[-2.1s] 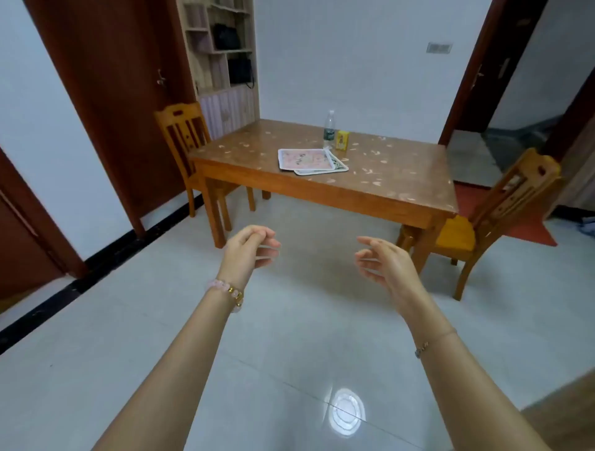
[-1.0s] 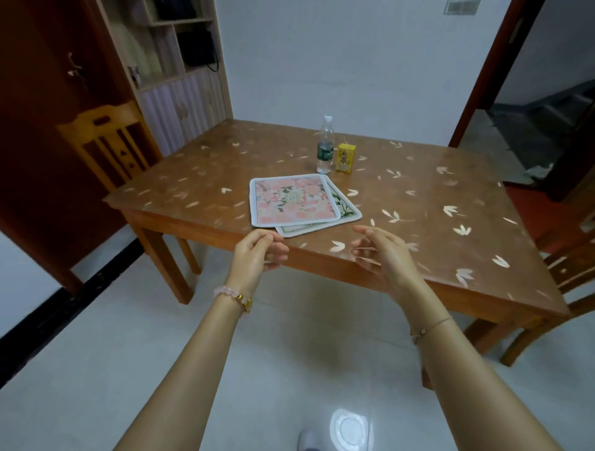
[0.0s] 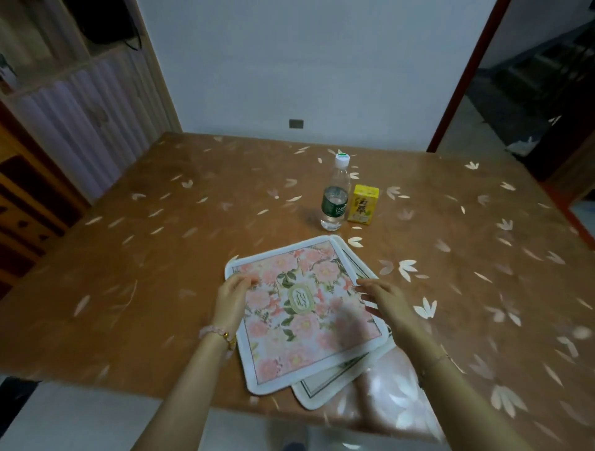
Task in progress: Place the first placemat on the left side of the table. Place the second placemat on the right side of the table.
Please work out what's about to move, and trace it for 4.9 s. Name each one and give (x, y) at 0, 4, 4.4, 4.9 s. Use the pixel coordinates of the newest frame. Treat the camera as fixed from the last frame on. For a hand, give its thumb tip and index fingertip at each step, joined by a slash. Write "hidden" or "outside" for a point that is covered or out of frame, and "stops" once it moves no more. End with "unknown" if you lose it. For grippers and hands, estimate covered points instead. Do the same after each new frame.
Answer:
left hand: (247, 277)/(259, 279) (131, 207)/(135, 205) (223, 225)/(228, 228) (260, 268)/(263, 267)
right hand: (366, 284)/(354, 283) (220, 199)/(216, 202) (305, 233)/(300, 235) (394, 292)/(389, 287)

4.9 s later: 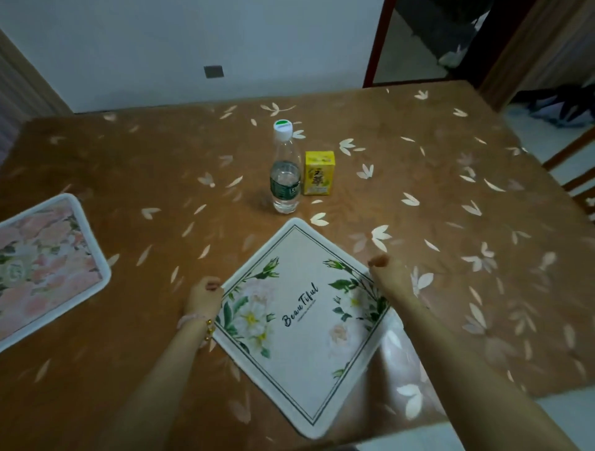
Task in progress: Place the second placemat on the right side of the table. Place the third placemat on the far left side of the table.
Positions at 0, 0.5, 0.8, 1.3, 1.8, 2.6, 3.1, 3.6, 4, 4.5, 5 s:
white floral placemat with 'Beautiful' lettering: (302, 312) (300, 312) (320, 296) (403, 258) (479, 218) (494, 200) (491, 198) (491, 198) (491, 198) (491, 198) hidden
left hand: (216, 287)/(220, 282) (216, 304)/(217, 301) (235, 278)/(237, 272) (321, 247)/(317, 242) (414, 223)/(403, 220) (435, 210)/(432, 208) (450, 188)/(461, 190) (511, 198)/(529, 205) outside outside outside
right hand: (374, 270)/(367, 265) (392, 302)/(389, 297) (419, 301)/(416, 287) (494, 254)/(491, 244) (545, 191)/(541, 185) (557, 175)/(550, 168) (589, 164)/(581, 162) outside outside outside outside

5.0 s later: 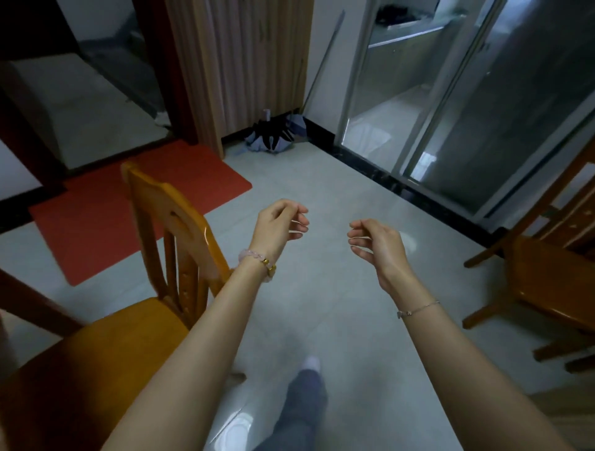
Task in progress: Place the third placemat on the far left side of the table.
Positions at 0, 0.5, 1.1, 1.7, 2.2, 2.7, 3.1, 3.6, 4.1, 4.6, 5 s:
left hand: (293, 207)/(307, 214) (238, 117)/(249, 115) (116, 85)/(128, 80) outside outside outside unknown
right hand: (360, 224)/(349, 226) (281, 125)/(277, 126) (149, 78)/(145, 79) outside outside outside unknown

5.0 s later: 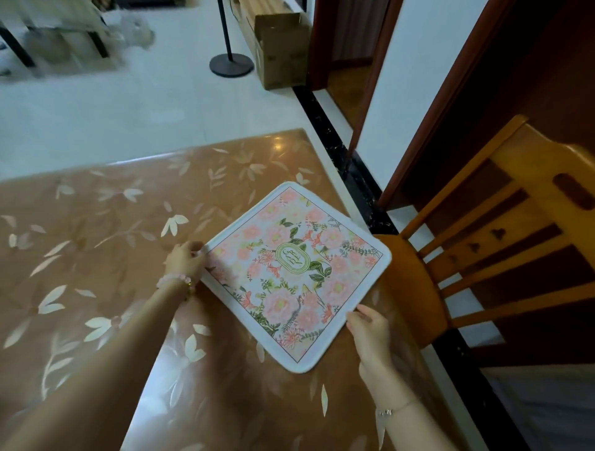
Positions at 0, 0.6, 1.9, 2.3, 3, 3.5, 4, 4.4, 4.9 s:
pink floral placemat: (293, 268) (280, 258) (288, 270) (288, 270) (288, 270) (285, 269) (279, 278) (276, 282) (273, 284)
left hand: (203, 251)/(204, 247) (200, 290)/(197, 286) (324, 323)/(337, 328) (416, 361)/(434, 362) (314, 338)/(321, 328) (309, 349)/(290, 354) (322, 340)/(315, 347) (329, 341)/(319, 350) (327, 348)/(315, 358)
right hand: (348, 315)/(354, 305) (351, 269)/(352, 252) (435, 266)/(425, 266) (474, 258)/(475, 271) (333, 215)/(332, 220) (314, 203)/(305, 201) (306, 198)/(298, 198) (310, 200)/(302, 202) (313, 195)/(306, 199)

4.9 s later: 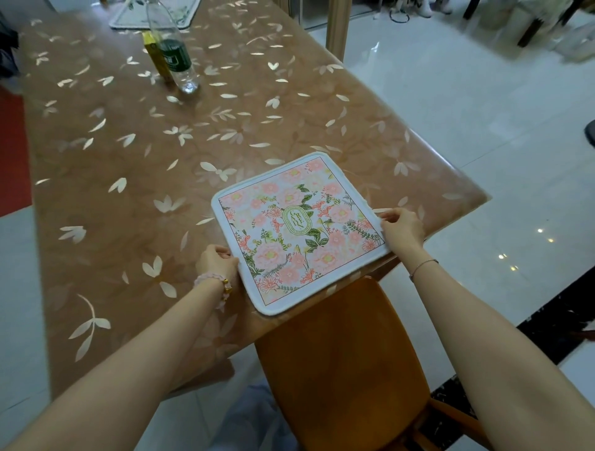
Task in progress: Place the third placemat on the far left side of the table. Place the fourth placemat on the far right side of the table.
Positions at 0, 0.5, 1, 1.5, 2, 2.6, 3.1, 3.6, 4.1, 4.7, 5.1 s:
pink floral placemat: (299, 228) (178, 45) stops
left hand: (235, 258)/(228, 252) (160, 228)/(174, 238) outside outside outside outside outside outside outside outside outside
right hand: (386, 220)/(379, 216) (277, 219)/(268, 230) (15, 257)/(2, 284) outside outside outside outside outside outside outside outside

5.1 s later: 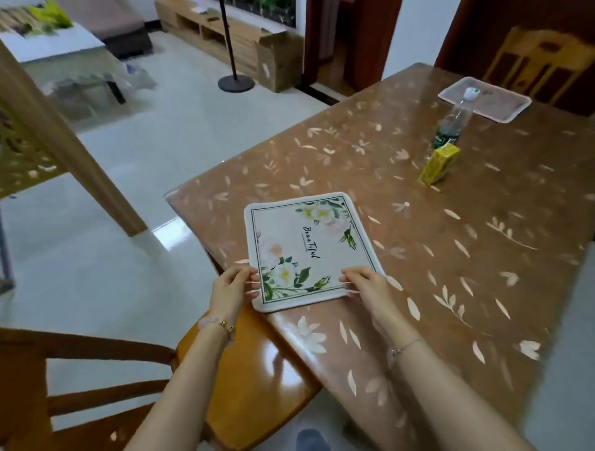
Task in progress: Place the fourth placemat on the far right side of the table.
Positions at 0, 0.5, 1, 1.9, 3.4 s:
white floral placemat with 'Beautiful' lettering: (310, 246) (310, 246) (313, 250) (327, 257) (318, 268)
left hand: (248, 271)/(258, 274) (251, 275)/(257, 278) (272, 297)/(264, 289) (249, 245)/(256, 241) (239, 246)/(242, 240)
right hand: (348, 274)/(340, 273) (332, 298)/(336, 303) (323, 298)/(325, 291) (358, 315)/(368, 295) (354, 326)/(362, 313)

